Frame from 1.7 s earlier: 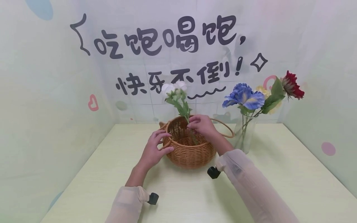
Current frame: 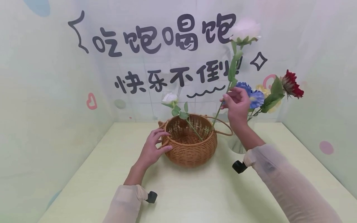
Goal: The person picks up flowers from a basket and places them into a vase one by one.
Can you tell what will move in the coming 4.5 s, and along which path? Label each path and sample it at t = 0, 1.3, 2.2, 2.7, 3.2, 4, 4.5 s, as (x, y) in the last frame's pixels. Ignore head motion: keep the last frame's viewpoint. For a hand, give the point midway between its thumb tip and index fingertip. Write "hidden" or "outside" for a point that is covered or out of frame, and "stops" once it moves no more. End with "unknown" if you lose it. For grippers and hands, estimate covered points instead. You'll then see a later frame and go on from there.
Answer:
white ruffled artificial flower: (232, 76) (268, 60) (279, 72) (284, 85) (284, 85) (272, 94) (262, 96)
right hand: (221, 92) (255, 75) (263, 89) (265, 97) (265, 96) (255, 106) (248, 111)

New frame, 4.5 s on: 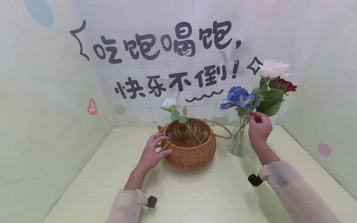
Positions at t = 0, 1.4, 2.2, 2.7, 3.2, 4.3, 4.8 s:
right hand: (245, 114) (225, 120) (199, 114) (188, 115) (185, 119) (182, 131) (181, 133)

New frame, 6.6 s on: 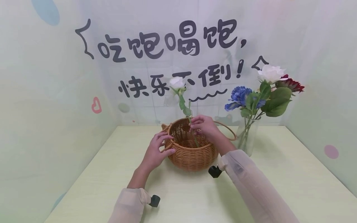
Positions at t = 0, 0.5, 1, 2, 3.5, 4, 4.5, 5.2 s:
pale pink artificial rose: (187, 113) (191, 108) (200, 99) (228, 84) (269, 72) (276, 80) (279, 89) (280, 89)
right hand: (186, 123) (188, 120) (196, 113) (219, 98) (258, 84) (262, 91) (262, 100) (264, 100)

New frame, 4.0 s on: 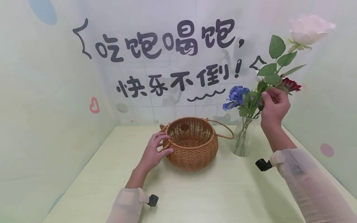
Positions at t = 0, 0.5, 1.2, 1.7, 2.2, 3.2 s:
pale pink artificial rose: (273, 80) (276, 88) (278, 88) (277, 94) (278, 99) (267, 105)
right hand: (260, 91) (260, 99) (261, 99) (259, 104) (260, 107) (251, 114)

